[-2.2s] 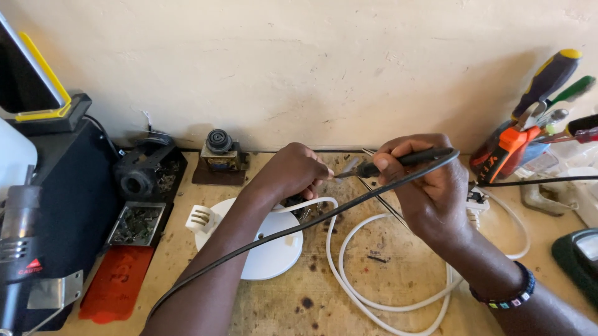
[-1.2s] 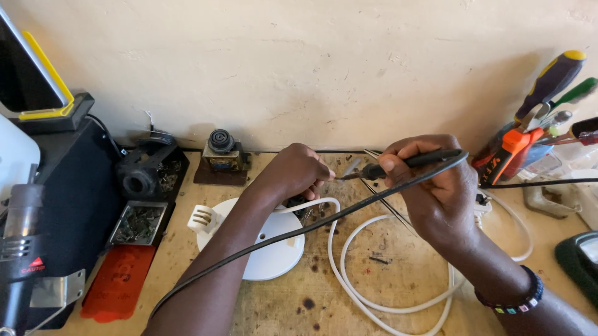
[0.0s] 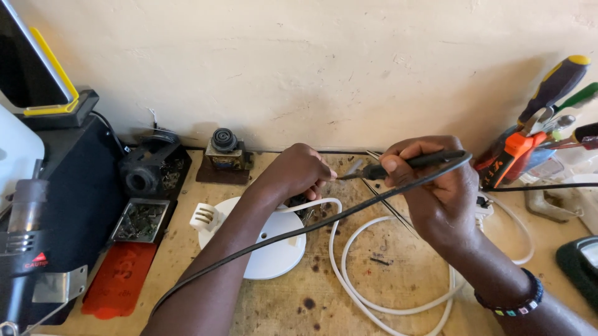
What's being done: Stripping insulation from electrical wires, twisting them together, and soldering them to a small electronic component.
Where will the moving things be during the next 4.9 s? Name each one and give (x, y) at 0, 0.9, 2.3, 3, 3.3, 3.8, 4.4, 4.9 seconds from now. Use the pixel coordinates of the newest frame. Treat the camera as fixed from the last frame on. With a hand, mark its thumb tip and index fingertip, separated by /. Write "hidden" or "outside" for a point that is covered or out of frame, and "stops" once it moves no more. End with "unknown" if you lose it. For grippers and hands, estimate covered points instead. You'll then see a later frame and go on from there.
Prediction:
black soldering iron: (406, 165) (406, 163) (401, 166) (399, 165) (399, 167) (399, 168) (233, 141) (132, 181)
small thin metal contact strip: (336, 178) (333, 139) (333, 137) (333, 135) (333, 135) (333, 136) (396, 148) (346, 136)
left hand: (332, 177)/(328, 186) (326, 146)/(327, 151) (324, 146)/(328, 149) (325, 144)/(329, 147) (324, 145)/(331, 148) (326, 146)/(329, 148) (393, 151)/(382, 163) (340, 141)/(339, 150)
right hand: (392, 157)/(409, 156) (406, 168)/(435, 163) (398, 176)/(425, 167) (397, 175)/(420, 167) (398, 176)/(422, 168) (397, 177)/(420, 169) (197, 149)/(215, 138) (133, 193)/(118, 172)

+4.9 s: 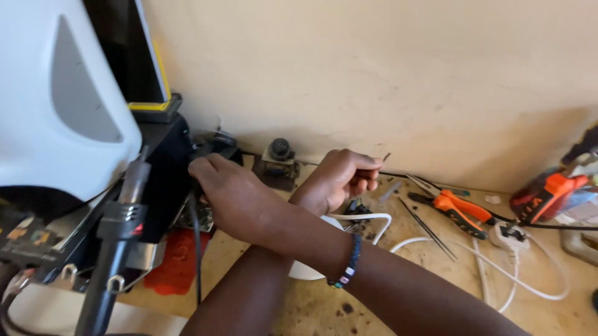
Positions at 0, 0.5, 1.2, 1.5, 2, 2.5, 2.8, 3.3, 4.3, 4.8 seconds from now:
small thin metal contact strip: (385, 159) (377, 148) (390, 152) (396, 156) (399, 157) (402, 156) (405, 157) (410, 152) (396, 164) (400, 166)
black connector on white power cord: (358, 211) (358, 211) (358, 211) (358, 211) (358, 209) (369, 176) (353, 164) (370, 154) (380, 159) (383, 159)
left hand: (380, 163)/(377, 170) (373, 152)/(374, 157) (385, 159)/(384, 162) (394, 162)/(393, 166) (370, 234)/(370, 202) (375, 189)/(377, 173) (373, 183)/(362, 158) (374, 154)/(380, 140) (380, 156)/(388, 144) (381, 158)/(384, 149)
right hand: (202, 193)/(194, 173) (395, 164)/(400, 158) (394, 159)/(394, 160) (399, 161)/(396, 161) (405, 166)/(404, 167) (408, 165)/(406, 165) (409, 165)/(411, 165) (418, 161)/(419, 161) (408, 169)/(408, 175) (414, 173)/(417, 178)

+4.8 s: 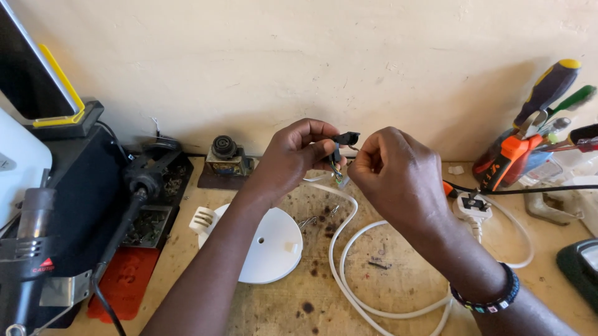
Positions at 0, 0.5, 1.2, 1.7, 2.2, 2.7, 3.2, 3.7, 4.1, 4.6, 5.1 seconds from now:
small thin metal contact strip: (354, 148) (359, 152) (353, 141) (350, 140) (349, 137) hidden hidden hidden hidden hidden hidden
right hand: (369, 154)/(371, 160) (373, 153)/(373, 160) (367, 136)/(357, 136) (355, 137)/(354, 136) (356, 138)/(352, 135) (353, 144)/(345, 147) (349, 141)/(350, 139) (354, 138)/(349, 145) (354, 139)/(351, 138) (351, 139)/(349, 137) (346, 151)/(343, 154)

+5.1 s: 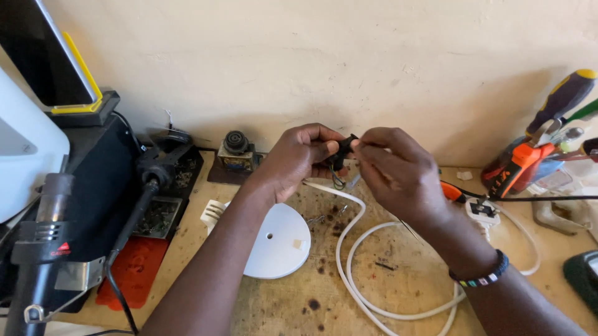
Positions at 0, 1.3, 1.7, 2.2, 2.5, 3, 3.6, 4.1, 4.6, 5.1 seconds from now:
black connector on white power cord: (344, 147) (335, 133) (338, 135) (341, 137) stops
metal tweezers: (409, 230) (410, 129) (385, 170) (380, 169) (379, 172) (372, 191) (388, 168) (389, 171) (390, 168) (390, 166)
left hand: (340, 145)/(346, 138) (326, 131)/(346, 121) (328, 135)/(349, 123) (333, 136)/(353, 125) (333, 137)/(352, 125) (329, 135)/(351, 118) (330, 136)/(348, 120) (332, 138)/(344, 125) stops
right hand: (358, 151)/(355, 155) (370, 151)/(393, 132) (355, 155)/(361, 153) (352, 153)/(357, 151) (355, 153)/(353, 154) (350, 164)/(339, 165) (352, 150)/(358, 149) (354, 148)/(358, 149) (351, 148)/(358, 146) (356, 145)/(356, 148)

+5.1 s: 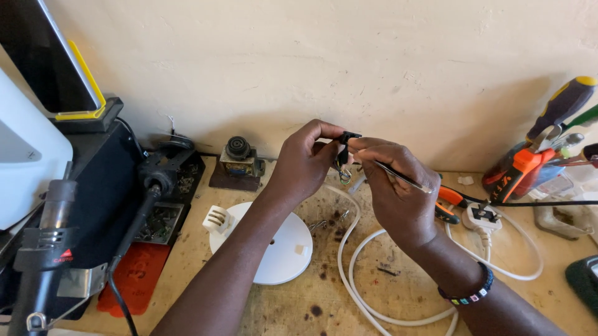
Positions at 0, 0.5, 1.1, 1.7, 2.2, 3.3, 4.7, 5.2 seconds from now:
metal tweezers: (392, 172) (400, 156) (409, 152) (384, 166) (385, 167) (387, 166) (388, 169) (424, 127)
right hand: (358, 151)/(358, 154) (359, 148)/(366, 148) (369, 149)/(379, 145) (351, 149)/(357, 148) (355, 148)/(358, 149) (354, 149)/(358, 148) (357, 151)/(360, 147) (376, 137)/(388, 127)

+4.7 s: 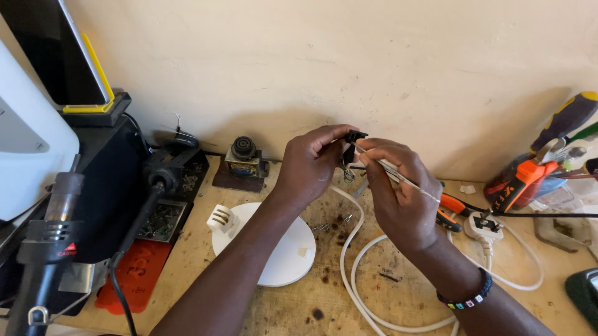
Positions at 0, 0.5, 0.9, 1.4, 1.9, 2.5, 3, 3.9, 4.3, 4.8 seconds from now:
black connector on white power cord: (351, 142) (353, 148) (351, 148) (356, 159) (357, 165) (358, 166) (357, 167) (347, 163) (350, 167) (350, 167)
metal tweezers: (397, 175) (434, 134) (398, 141) (423, 128) (417, 143) (411, 146) (411, 146) (418, 134) (405, 150) (397, 160)
left hand: (347, 142)/(357, 129) (348, 151)/(358, 138) (345, 148)/(356, 142) (347, 158)/(359, 152) (342, 163)/(360, 159) (347, 167)/(362, 157) (346, 167)/(361, 156) (344, 164)/(358, 159) (351, 170)/(358, 163) (350, 171)/(359, 161)
right hand: (366, 155)/(370, 151) (386, 142)/(398, 133) (397, 160)/(380, 135) (419, 128)/(394, 131) (388, 145)/(388, 142) (377, 155)/(382, 152) (377, 157)/(384, 151) (408, 140)/(387, 136) (376, 160)/(386, 151) (371, 161)/(378, 158)

